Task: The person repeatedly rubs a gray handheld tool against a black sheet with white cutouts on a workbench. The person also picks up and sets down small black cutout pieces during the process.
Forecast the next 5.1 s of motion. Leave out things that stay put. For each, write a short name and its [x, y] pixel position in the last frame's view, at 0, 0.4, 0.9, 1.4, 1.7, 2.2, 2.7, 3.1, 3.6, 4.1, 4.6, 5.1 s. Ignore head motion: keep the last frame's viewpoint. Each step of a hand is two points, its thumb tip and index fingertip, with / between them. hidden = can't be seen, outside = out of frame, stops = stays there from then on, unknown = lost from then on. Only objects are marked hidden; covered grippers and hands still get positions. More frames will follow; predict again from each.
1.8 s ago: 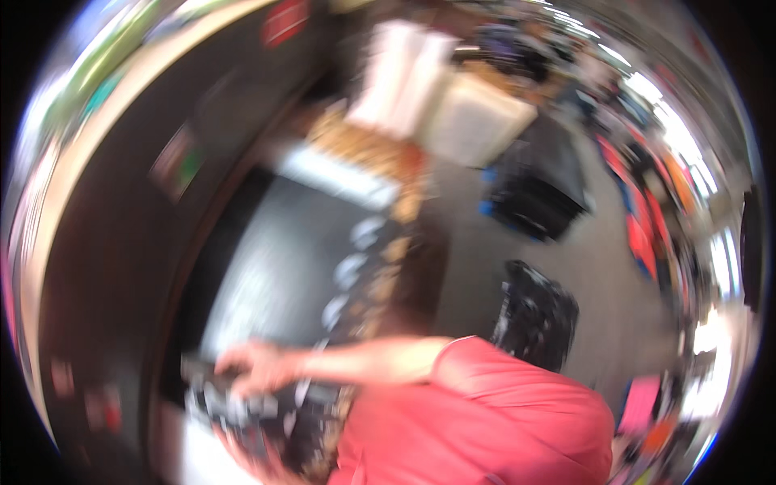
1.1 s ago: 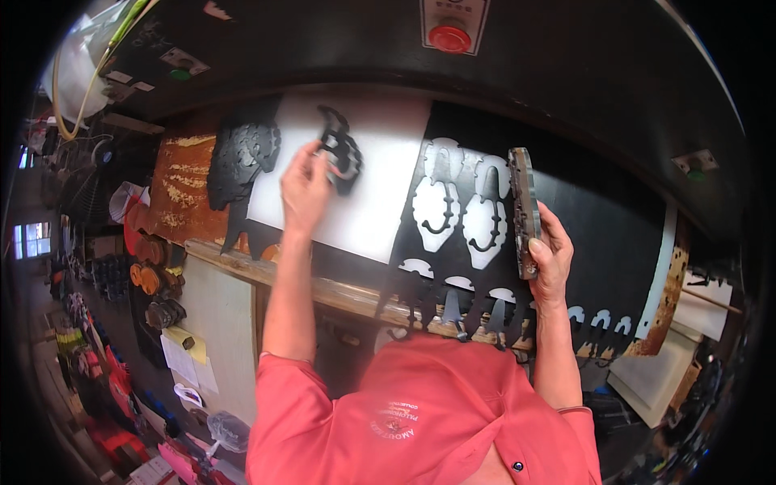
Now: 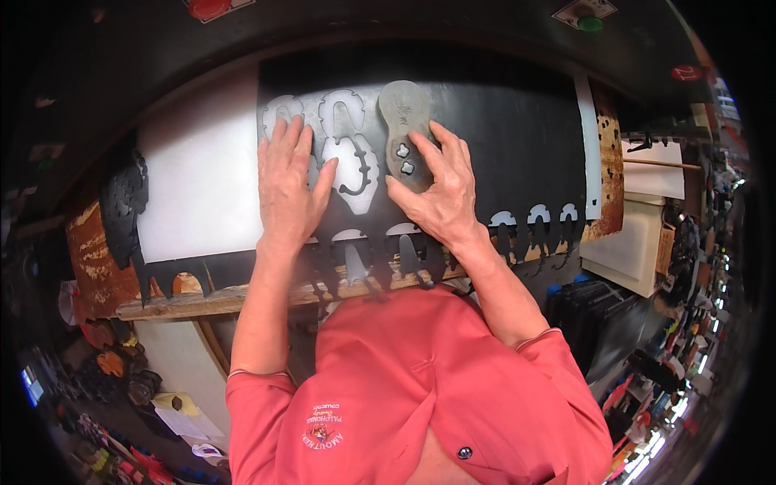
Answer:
gray sole-shaped metal cutting die: [407, 133] [403, 133] [406, 162] hidden hidden hidden [388, 169] [424, 157] [431, 156] [434, 154] stops
large black sheet with cutouts: [430, 164] [430, 164] [419, 149] [420, 153] [445, 160] [427, 172] [415, 179] [423, 170] stops
white cutting board: [364, 158] [364, 158] [367, 137] [380, 149] [405, 151] [381, 156] [354, 172] [360, 166] stops
rusty sliding press table: [352, 194] [352, 194] [357, 167] [368, 160] [380, 161] [361, 188] [340, 199] [348, 198] stops
small black cutout piece: hidden hidden hidden hidden hidden hidden hidden hidden hidden [403, 146] [354, 184] [234, 182]
left hand: [329, 163]/[308, 126] [316, 163]/[303, 134] [391, 249]/[383, 256] [363, 210]/[352, 221] [368, 218]/[354, 227] [388, 241]/[374, 251] [371, 268]/[365, 271] [384, 212]/[375, 206] [426, 201]/[420, 187] [395, 175]/[403, 182] [333, 203]/[341, 214] [238, 201]/[236, 195]
right hand: [397, 177]/[415, 137] [390, 180]/[410, 136] [458, 137]/[471, 118] [532, 171]/[529, 176] [496, 191]/[497, 195] [514, 199]/[513, 201] [365, 208]/[389, 157] [414, 197]/[417, 146] [436, 176]/[425, 140] [439, 175]/[427, 137] [439, 174]/[431, 139] [448, 174]/[440, 135]

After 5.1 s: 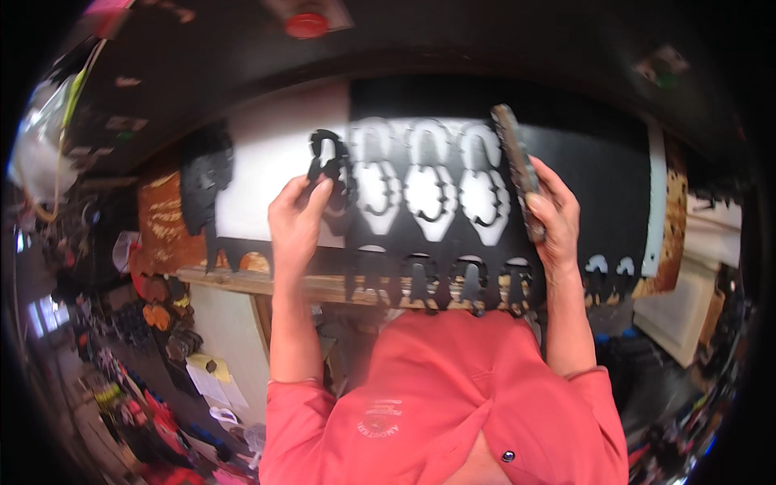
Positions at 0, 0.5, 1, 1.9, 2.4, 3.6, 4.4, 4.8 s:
gray sole-shaped metal cutting die: [519, 172] [519, 172] [550, 174] [530, 175] hidden [524, 201] [560, 189] [562, 191]
large black sheet with cutouts: [503, 194] [503, 194] [503, 194] [507, 191] [498, 211] [496, 206] [506, 182] [506, 182]
white cutting board: [443, 176] [443, 176] [443, 176] [456, 173] [461, 195] [453, 191] [459, 168] [459, 168]
rusty sliding press table: [424, 212] [424, 212] [424, 212] [443, 201] [450, 221] [445, 218] [443, 197] [443, 197]
small black cutout piece: [329, 167] [214, 169] [224, 168] hidden hidden hidden hidden hidden
left hand: [326, 187]/[325, 182] [217, 156]/[200, 156] [401, 164]/[384, 131] [468, 276]/[464, 280] [462, 249]/[449, 257] [462, 260]/[448, 261] [547, 233]/[538, 202] [509, 199]/[506, 211]
right hand: [529, 197]/[525, 159] [527, 200]/[525, 160] [532, 206]/[553, 169] [506, 205]/[533, 169] [656, 200]/[655, 199] [555, 234]/[574, 216] [560, 209]/[557, 175] [563, 202]/[559, 173]

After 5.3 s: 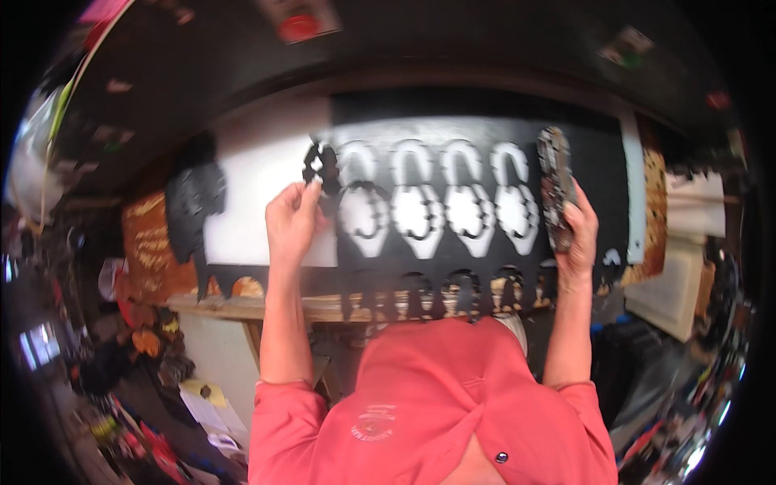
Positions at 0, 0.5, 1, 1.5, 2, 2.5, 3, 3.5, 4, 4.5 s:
gray sole-shaped metal cutting die: [557, 188] [554, 187] [668, 212] [632, 196] [593, 192] [597, 171] [548, 165] [549, 171] [556, 179] hidden
large black sheet with cutouts: [485, 194] [485, 194] [485, 194] [485, 194] [485, 194] [486, 188] [484, 194] [499, 198] [497, 192] [491, 231]
white cutting board: [430, 182] [430, 182] [430, 182] [430, 182] [430, 182] [430, 182] [430, 182] [430, 182] [458, 170] [457, 197]
rusty sliding press table: [412, 216] [412, 216] [412, 216] [412, 216] [412, 216] [412, 216] [412, 216] [412, 216] [443, 202] [444, 223]
small black cutout piece: [323, 173] [218, 179] [237, 184] [237, 184] [237, 184] [237, 184] [237, 184] [237, 184] hidden hidden
left hand: [314, 185]/[320, 200] [202, 179]/[201, 186] [388, 168]/[384, 139] [400, 148]/[377, 126] [474, 139]/[484, 109] [485, 176]/[479, 138] [492, 187]/[486, 146] [481, 196]/[486, 167] [496, 272]/[494, 276] [493, 255]/[486, 259]
right hand: [564, 205]/[560, 174] [558, 210]/[558, 174] [675, 233]/[655, 182] [636, 190]/[619, 175] [555, 204]/[587, 176] [573, 193]/[593, 169] [526, 195]/[545, 163] [534, 222]/[557, 176] [538, 211]/[564, 169] [634, 185]/[635, 184]

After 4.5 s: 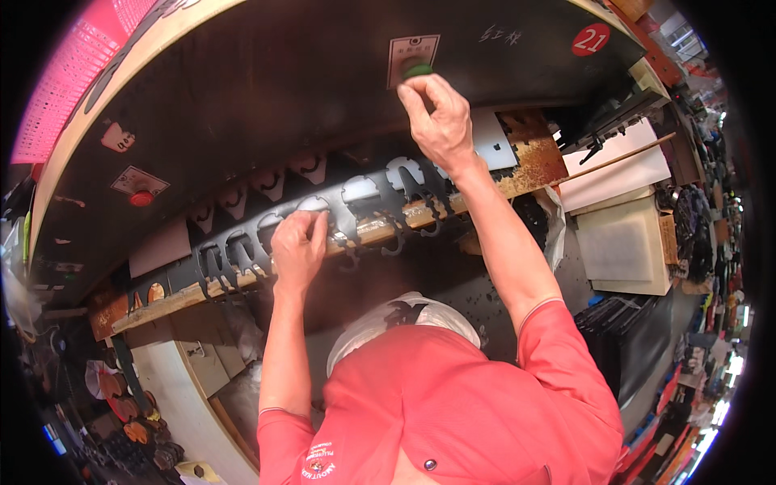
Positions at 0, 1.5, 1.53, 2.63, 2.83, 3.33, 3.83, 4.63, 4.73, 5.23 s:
gray sole-shaped metal cutting die: hidden [344, 133] [346, 131] [386, 123] [390, 123] [391, 122] [390, 121] [393, 118] [391, 120] [386, 123]
large black sheet with cutouts: [321, 200] [313, 174] stops
white cutting board: [313, 194] [307, 178] stops
small black cutout piece: hidden hidden hidden [266, 134] [195, 157] [139, 208] [131, 214] [136, 198] stops
left hand: [323, 217]/[318, 222] [340, 236]/[331, 240] [339, 229]/[329, 233] [263, 168]/[269, 178] [191, 185]/[196, 195] [137, 218]/[140, 229] [125, 230]/[123, 236] [235, 176]/[224, 157] [235, 176]/[224, 157] [248, 200]/[245, 191]
right hand: [402, 88]/[406, 88] [341, 163]/[350, 126] [345, 160]/[354, 124] [395, 126]/[392, 118] [400, 127]/[394, 117] [399, 127]/[396, 118] [398, 128]/[394, 118] [390, 151]/[398, 118] stops

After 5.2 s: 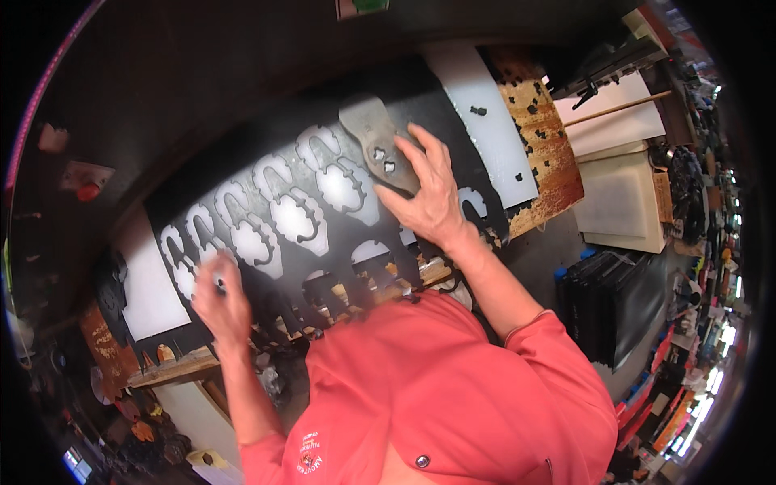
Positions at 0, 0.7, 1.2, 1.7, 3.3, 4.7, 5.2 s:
gray sole-shaped metal cutting die: [380, 145] hidden hidden hidden [416, 125] [431, 124] [425, 123]
large black sheet with cutouts: [303, 206] [322, 235] [333, 255] [324, 241] [299, 208] stops
white cutting board: [293, 200] [308, 220] [319, 243] [309, 231] [291, 201] stops
rusty sliding press table: [301, 233] [316, 246] [324, 265] [318, 261] [299, 233] stops
small black cutout piece: hidden hidden hidden hidden [369, 146] [113, 273] [113, 269]
left hand: [233, 264]/[226, 254] [323, 278]/[318, 287] [329, 277]/[322, 281] [337, 283]/[329, 292] [354, 186]/[362, 195] [105, 268]/[100, 277] [182, 226]/[170, 216]
right hand: [384, 185]/[398, 139] [413, 153]/[418, 151] [421, 220]/[425, 224] [424, 226]/[428, 226] [424, 139]/[417, 115] [445, 141]/[437, 114] [422, 165]/[433, 121]

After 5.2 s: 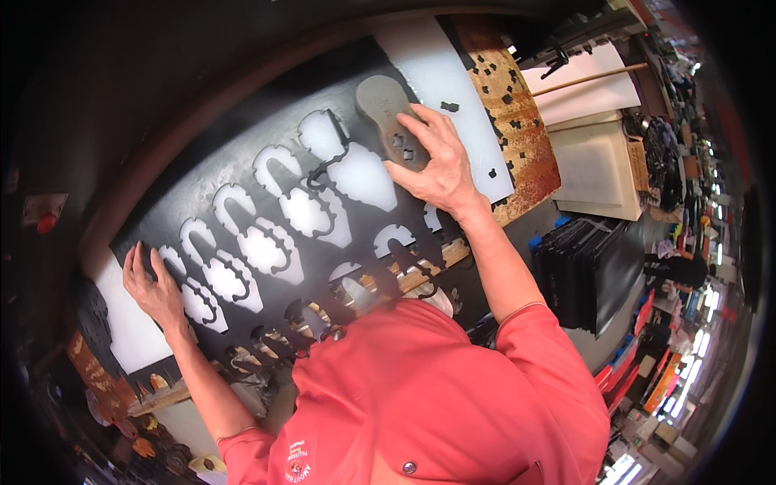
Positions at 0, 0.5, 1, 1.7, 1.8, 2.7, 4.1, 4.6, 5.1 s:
gray sole-shaped metal cutting die: [393, 122] [398, 127] [403, 132] [419, 154] [419, 154] hidden [435, 117] [426, 119] [427, 117]
large black sheet with cutouts: [273, 224] [273, 224] [272, 237] [283, 255] [282, 256] [303, 282] [284, 214] stops
white cutting board: [263, 218] [263, 218] [263, 230] [272, 249] [270, 251] [294, 279] [275, 207] stops
rusty sliding press table: [275, 252] [275, 252] [280, 267] [291, 286] [290, 288] [315, 313] [285, 240] stops
small black cutout piece: hidden hidden hidden hidden hidden hidden hidden [415, 147] [266, 193]
left hand: [152, 252]/[139, 243] [145, 263]/[134, 253] [314, 306]/[314, 313] [310, 294]/[309, 303] [310, 291]/[307, 301] [308, 290]/[303, 300] [445, 163]/[423, 151] [411, 154]/[412, 154] [268, 225]/[276, 234]
right hand: [392, 165]/[401, 118] [400, 173]/[404, 124] [403, 173]/[420, 125] [459, 156]/[460, 149] [453, 165]/[455, 161] [391, 224]/[398, 226] [445, 130]/[436, 100] [430, 133]/[428, 100] [424, 131]/[429, 98]

